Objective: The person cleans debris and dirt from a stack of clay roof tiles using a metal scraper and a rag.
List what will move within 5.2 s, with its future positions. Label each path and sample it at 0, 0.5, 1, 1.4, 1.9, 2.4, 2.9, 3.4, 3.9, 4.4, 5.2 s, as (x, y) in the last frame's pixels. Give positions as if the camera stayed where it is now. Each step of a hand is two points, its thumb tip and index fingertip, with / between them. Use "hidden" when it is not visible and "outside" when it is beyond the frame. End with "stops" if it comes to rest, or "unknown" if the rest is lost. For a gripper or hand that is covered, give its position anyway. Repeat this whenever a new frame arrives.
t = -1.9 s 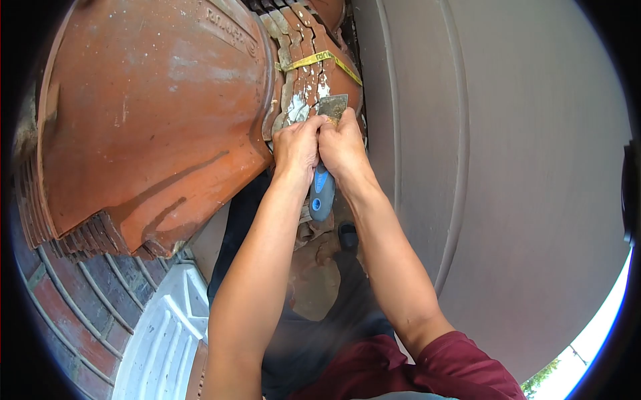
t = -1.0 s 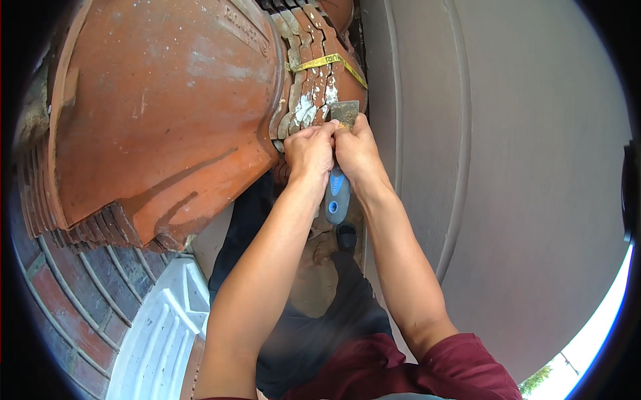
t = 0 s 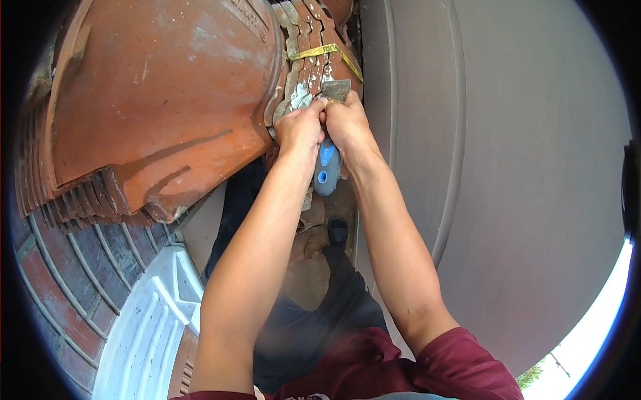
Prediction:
metal scraper with blue-grey handle: (330, 138) (332, 144) (332, 139) (335, 142) (333, 126) (331, 124) (329, 144) (328, 131) (385, 205) (366, 248) (367, 129)
dark blue rag: hidden hidden hidden hidden hidden (311, 94) (302, 100) (303, 98) (315, 80) (322, 100) (314, 90)
left hand: (323, 98)/(325, 107) (326, 103)/(326, 113) (327, 97)/(327, 107) (329, 100)/(329, 110) (324, 89)/(326, 95) (309, 91)/(303, 80) (312, 118)/(316, 99) (308, 114)/(309, 87) (332, 93)/(332, 77) (322, 102)/(327, 91) (327, 99)/(322, 82)
right hand: (326, 107)/(329, 102) (329, 108)/(330, 103) (330, 104)/(334, 99) (331, 105)/(334, 99) (331, 97)/(332, 90) (328, 91)/(329, 84) (325, 109)/(327, 105) (327, 103)/(328, 96) (384, 179)/(384, 178) (361, 227)/(363, 225) (370, 127)/(369, 109)

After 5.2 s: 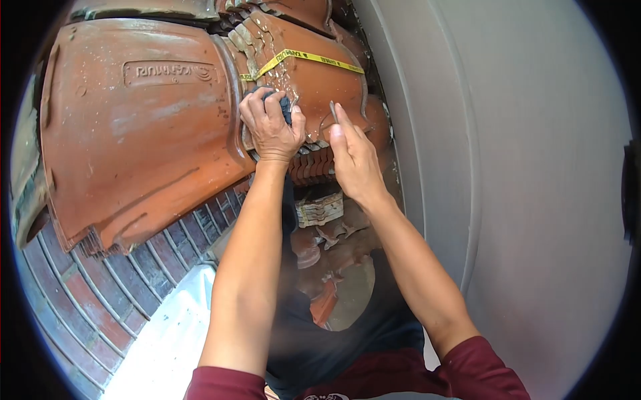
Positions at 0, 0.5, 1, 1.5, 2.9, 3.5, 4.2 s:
metal scraper with blue-grey handle: (340, 130) (306, 100) (305, 97) (303, 91) (316, 91) (301, 101) (301, 79)
right hand: (336, 128)/(341, 105) (309, 106)/(311, 95) (308, 107)/(310, 94) (307, 102)/(309, 88) (318, 98)/(322, 87) (307, 106)/(310, 94) (304, 90)/(311, 76)

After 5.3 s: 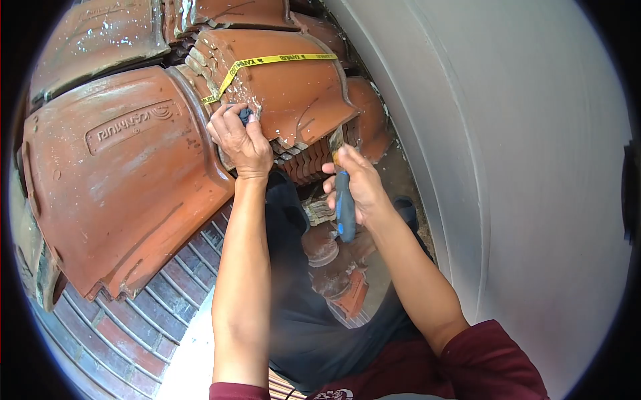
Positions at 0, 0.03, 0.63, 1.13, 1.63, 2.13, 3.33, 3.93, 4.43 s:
metal scraper with blue-grey handle: (343, 185) (343, 186) (274, 141) (274, 134) (273, 128) (274, 127) (275, 127) (269, 127) (268, 137)
dark blue rag: (242, 116) (241, 114) (235, 92) (237, 99) (237, 98) hidden (239, 99) stops
left hand: (250, 115)/(243, 104) (248, 114)/(242, 103) (241, 95)/(238, 80) (234, 99)/(233, 81) (234, 100)/(235, 83) unknown
right hand: (338, 149)/(335, 142) (338, 153)/(337, 145) (277, 169)/(277, 142) (278, 161)/(276, 135) (279, 155)/(274, 132) (279, 150)/(276, 126) (280, 149)/(276, 126) (272, 149)/(270, 121) (277, 153)/(275, 132)

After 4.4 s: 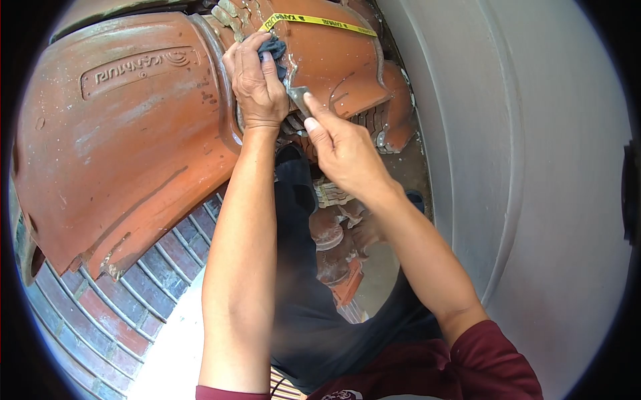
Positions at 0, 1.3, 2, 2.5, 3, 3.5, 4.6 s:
metal scraper with blue-grey handle: (301, 102) (355, 60) (354, 67) (365, 62) (359, 63) (348, 97) (319, 108)
right hand: (310, 123)/(309, 98) (336, 61)/(340, 58) (343, 65)/(333, 62) (349, 64)/(342, 61) (337, 73)/(327, 69) (356, 113)/(363, 88) (329, 123)/(322, 103)

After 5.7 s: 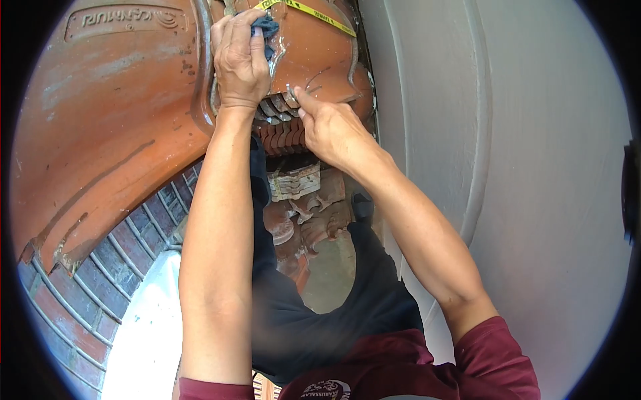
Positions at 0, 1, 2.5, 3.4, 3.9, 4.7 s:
metal scraper with blue-grey handle: (295, 96) (295, 95) (301, 100) (352, 124) (307, 102) (319, 161)
right hand: (305, 110)/(300, 93) (308, 112)/(301, 91) (330, 109)/(310, 96) (309, 118)/(321, 109) (322, 117)/(310, 97) (300, 136)/(320, 95)

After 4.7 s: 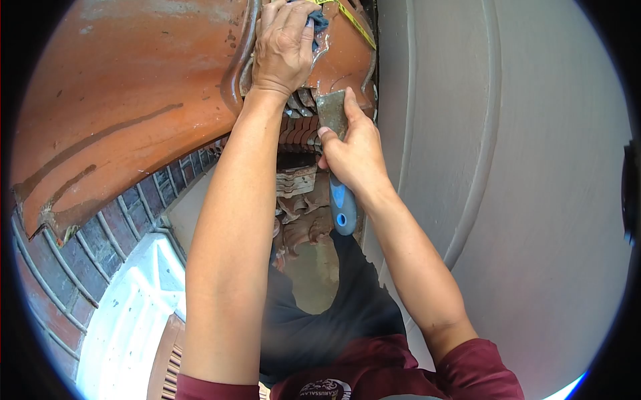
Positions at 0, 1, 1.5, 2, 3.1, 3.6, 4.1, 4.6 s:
metal scraper with blue-grey handle: (338, 160) (336, 159) (363, 149) (367, 128) (365, 129) (374, 131) (374, 129) (373, 123)
right hand: (326, 133)/(347, 98) (329, 129)/(350, 97) (355, 129)/(372, 91) (354, 128)/(343, 107) (350, 128)/(344, 101) (346, 109)/(342, 101) (344, 103)/(342, 97) (342, 100)/(341, 95)

